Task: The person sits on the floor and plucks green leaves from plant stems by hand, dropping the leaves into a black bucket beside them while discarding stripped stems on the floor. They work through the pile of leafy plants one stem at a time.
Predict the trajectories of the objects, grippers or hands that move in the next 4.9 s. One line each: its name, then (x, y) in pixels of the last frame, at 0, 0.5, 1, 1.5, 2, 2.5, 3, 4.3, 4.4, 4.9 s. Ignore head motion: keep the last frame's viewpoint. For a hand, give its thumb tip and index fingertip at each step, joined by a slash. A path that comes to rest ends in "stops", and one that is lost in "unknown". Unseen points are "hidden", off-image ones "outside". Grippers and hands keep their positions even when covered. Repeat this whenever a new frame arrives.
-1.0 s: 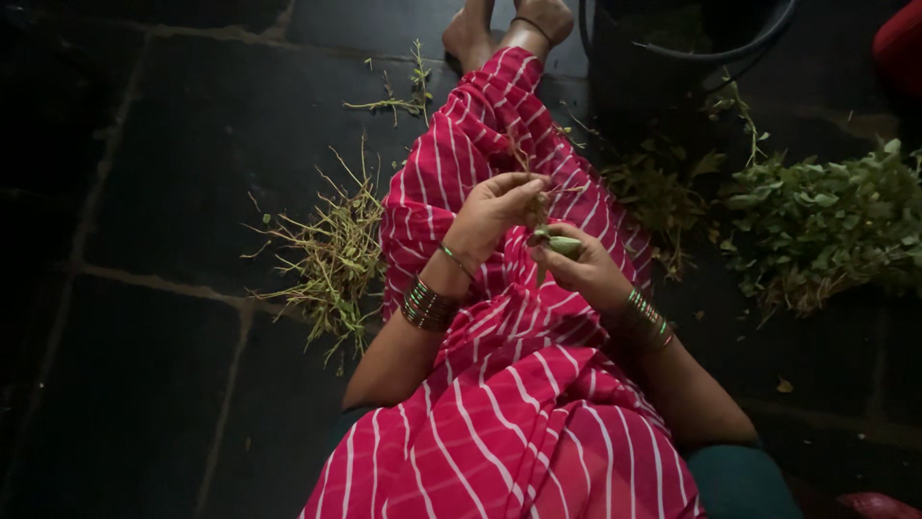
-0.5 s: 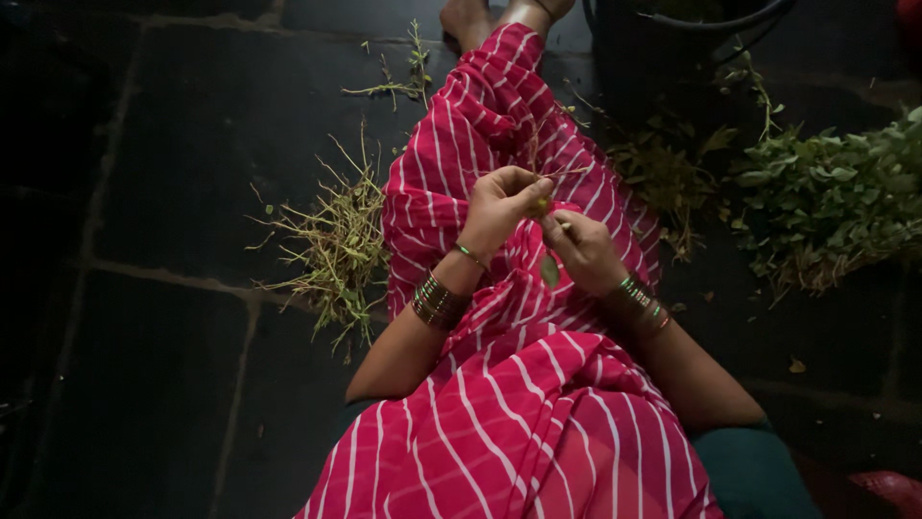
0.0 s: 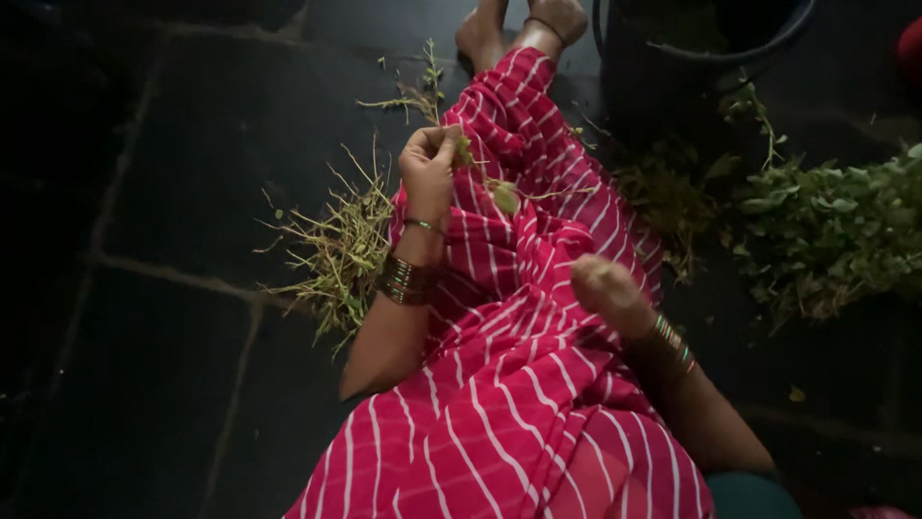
thin green stem with a few leaves: (477, 167) (519, 191) (461, 145) (495, 149) (337, 117) hidden hidden hidden hidden hidden
handful of plucked green leaves: (556, 259) (551, 245) (545, 227) (539, 210) hidden hidden hidden hidden hidden hidden
short leafy green sprig: hidden hidden hidden hidden hidden hidden hidden (550, 195) (557, 202) (564, 250)
left hand: (456, 130)/(458, 131) (510, 159)/(511, 163) (449, 127)/(450, 121) (465, 118)/(468, 117) (340, 113)/(340, 115) (281, 262)/(263, 287) (428, 170)/(428, 155) (514, 227)/(521, 209) (516, 231)/(523, 214) (517, 260)/(544, 239)
right hand: (586, 265)/(578, 290) (560, 221)/(541, 226) (541, 258)/(538, 280) (539, 185)/(516, 188) (586, 149)/(575, 157) (775, 87)/(778, 88) (698, 214)/(703, 211) (552, 247)/(583, 195) (550, 251)/(587, 196) (549, 259)/(556, 234)

